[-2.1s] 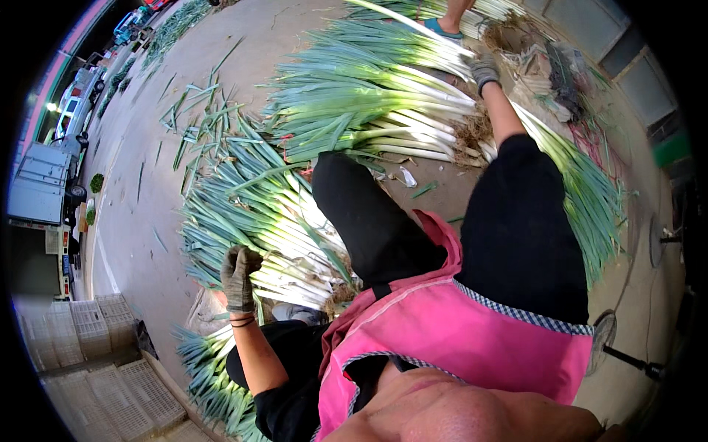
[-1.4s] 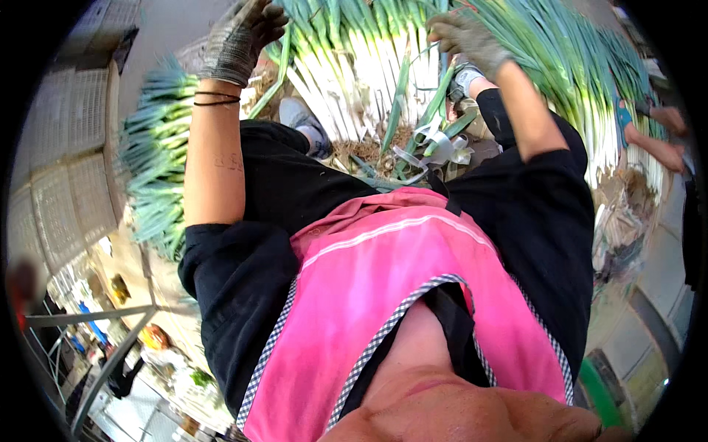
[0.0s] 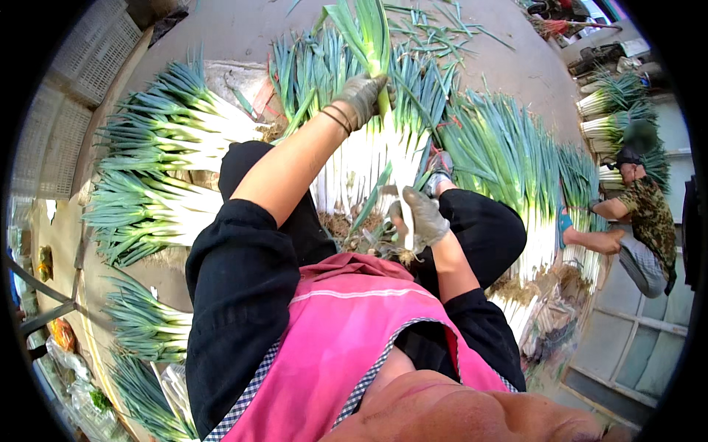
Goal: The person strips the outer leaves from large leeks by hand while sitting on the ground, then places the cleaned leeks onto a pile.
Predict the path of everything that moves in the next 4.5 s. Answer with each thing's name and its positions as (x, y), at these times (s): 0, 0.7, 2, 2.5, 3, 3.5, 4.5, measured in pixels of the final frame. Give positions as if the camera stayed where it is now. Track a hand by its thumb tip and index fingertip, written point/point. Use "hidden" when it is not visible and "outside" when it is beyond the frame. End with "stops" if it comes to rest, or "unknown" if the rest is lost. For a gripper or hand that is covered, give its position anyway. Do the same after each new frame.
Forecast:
large leek: (384, 102) (329, 90) (336, 87) (553, 142) hidden hidden hidden
left hand: (381, 77)/(382, 79) (308, 28)/(311, 37) (350, 76)/(344, 76) (348, 77)/(358, 83) (299, 62)/(312, 68) (270, 77)/(282, 81) (373, 55)/(372, 68)
right hand: (404, 187)/(388, 188) (389, 231)/(381, 221) (357, 157)/(377, 130) (542, 175)/(552, 175) (442, 161)/(445, 153) (341, 208)/(346, 209) (391, 229)/(398, 203)

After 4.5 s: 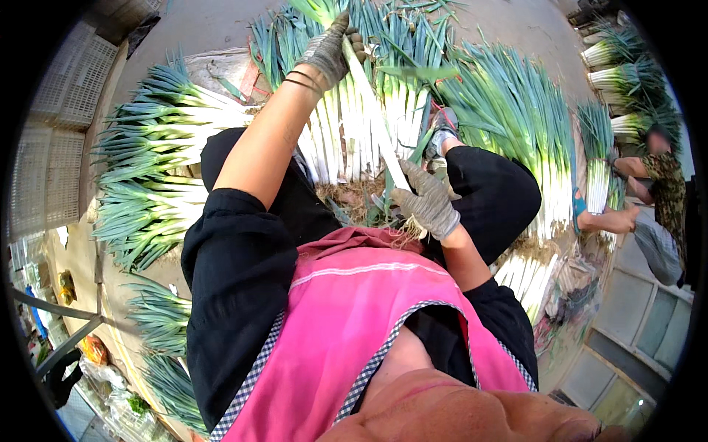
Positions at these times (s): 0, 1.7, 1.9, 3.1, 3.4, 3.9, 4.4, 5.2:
large leek: (356, 69) (334, 70) (325, 56) (322, 52) (320, 49) (318, 54) (329, 63) (297, 55)
left hand: (349, 17)/(351, 29) outside (299, 2)/(314, 15) outside outside (306, 7)/(305, 13) (305, 7)/(308, 16) (281, 5)/(284, 15)
right hand: (393, 195)/(397, 168) (391, 157)/(377, 153) (387, 154)/(378, 148) (401, 161)/(380, 158) (403, 151)/(386, 150) (371, 158)/(381, 139) (400, 138)/(374, 153) (409, 176)/(416, 174)

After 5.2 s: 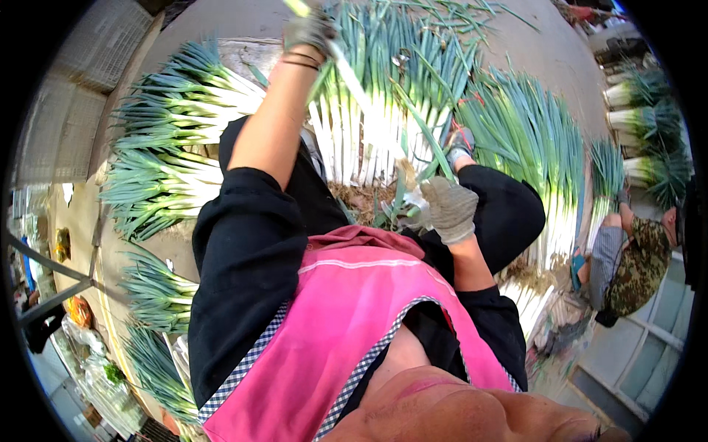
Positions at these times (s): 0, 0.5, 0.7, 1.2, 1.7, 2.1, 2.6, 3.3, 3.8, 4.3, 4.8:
large leek: (335, 53) (363, 56) (445, 45) (570, 186) hidden hidden hidden hidden hidden hidden hidden
large thick leek: hidden hidden hidden hidden hidden hidden hidden (458, 86) (394, 62) (348, 67) (334, 59)
left hand: (327, 3)/(328, 13) (345, 21)/(351, 34) (435, 58)/(438, 55) (358, 53)/(361, 53) (357, 39)/(365, 44) (338, 55)/(345, 60) (366, 74)/(369, 79) (383, 76)/(383, 78) (402, 49)/(403, 54) (339, 12)/(342, 23) outside/(302, 0)
right hand: (423, 186)/(429, 186) (411, 157)/(429, 132) (454, 162)/(463, 151) (574, 227)/(581, 233) (436, 157)/(436, 156) (429, 167)/(434, 167) (373, 216)/(376, 213) (437, 115)/(431, 116) (429, 160)/(402, 167) (370, 171)/(374, 165) (407, 167)/(388, 167)

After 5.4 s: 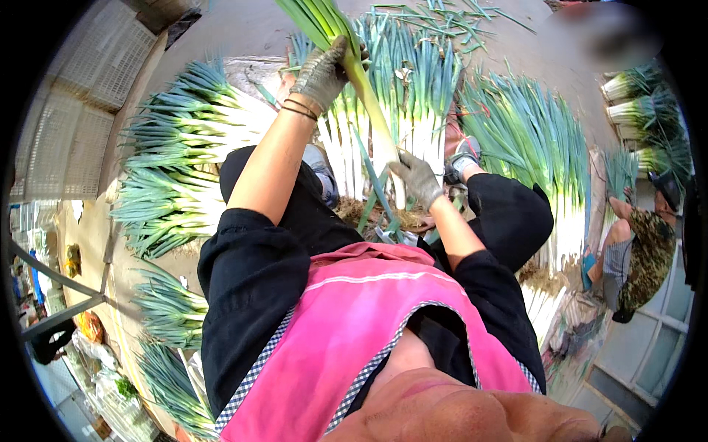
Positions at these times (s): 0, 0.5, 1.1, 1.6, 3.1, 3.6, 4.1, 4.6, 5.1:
large thick leek: (356, 75) (393, 109) (390, 114) (353, 77) (395, 54) (364, 75) (314, 71) (307, 77) (444, 55)
left hand: (339, 40)/(352, 43) (406, 108)/(403, 91) (391, 90)/(391, 92) (342, 47)/(344, 49) (376, 19)/(388, 35) (335, 8)/(333, 28) (269, 6)/(275, 20) (273, 16)/(277, 31) (451, 107)/(453, 104)
right hand: (392, 164)/(394, 161) (404, 99)/(403, 98) (400, 102)/(402, 102) (414, 199)/(422, 194) (401, 162)/(402, 150) (436, 134)/(419, 130) (427, 204)/(434, 185) (419, 228)/(421, 217) (435, 182)/(430, 174)

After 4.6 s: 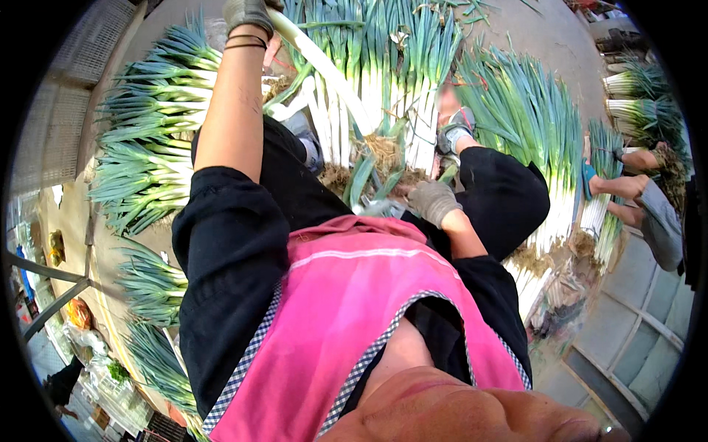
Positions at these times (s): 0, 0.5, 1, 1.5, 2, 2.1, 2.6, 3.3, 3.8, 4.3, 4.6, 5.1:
large thick leek: (293, 35) (453, 20) (569, 171) hidden hidden hidden hidden hidden hidden hidden hidden hidden
large leek: hidden hidden hidden hidden hidden hidden (439, 89) (395, 8) (361, 14) (377, 20) (388, 23) (403, 125)
left hand: outside (456, 76)/(457, 72) (419, 118)/(413, 114) (400, 70)/(399, 67) (362, 95)/(361, 83) (368, 99)/(365, 87) (400, 87)/(394, 77) (425, 20)/(420, 25) (390, 19)/(384, 23) (404, 38)/(394, 45) (410, 51)/(398, 56) (385, 178)/(375, 141)
right hand: (409, 199)/(411, 187) (433, 154)/(426, 145) (557, 224)/(560, 228) (498, 120)/(498, 123) (416, 152)/(419, 155) (416, 154)/(419, 156) (425, 106)/(422, 108) (407, 70)/(396, 82) (379, 120)/(382, 112) (368, 151)/(371, 134) (367, 187)/(371, 164) (431, 85)/(416, 91)

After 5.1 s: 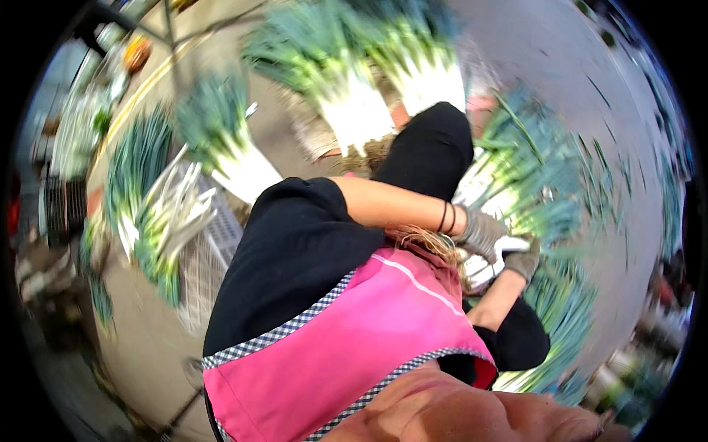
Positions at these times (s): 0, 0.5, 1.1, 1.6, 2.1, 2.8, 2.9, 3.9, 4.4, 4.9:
large leek: (514, 244) (325, 63) (225, 171) hidden hidden hidden hidden hidden hidden hidden
large leek: hidden hidden hidden hidden hidden (520, 177) (520, 177) (541, 198) (611, 347) (529, 387)
left hand: (490, 262)/(501, 236) (350, 130)/(356, 124) (261, 191)/(255, 198) (272, 216)/(266, 220) (368, 28)/(375, 32) (532, 97)/(531, 101) (533, 98)/(532, 102) (569, 141)/(566, 148) (565, 283)/(563, 280) (548, 212)/(557, 217)
right hand: (543, 240)/(533, 234) (488, 155)/(493, 129) (489, 219)/(487, 215) (502, 244)/(500, 246) (450, 242)/(459, 231) (440, 212)/(446, 215) (445, 212)/(448, 215) (482, 260)/(492, 251) (538, 361)/(541, 356) (548, 356)/(551, 359)

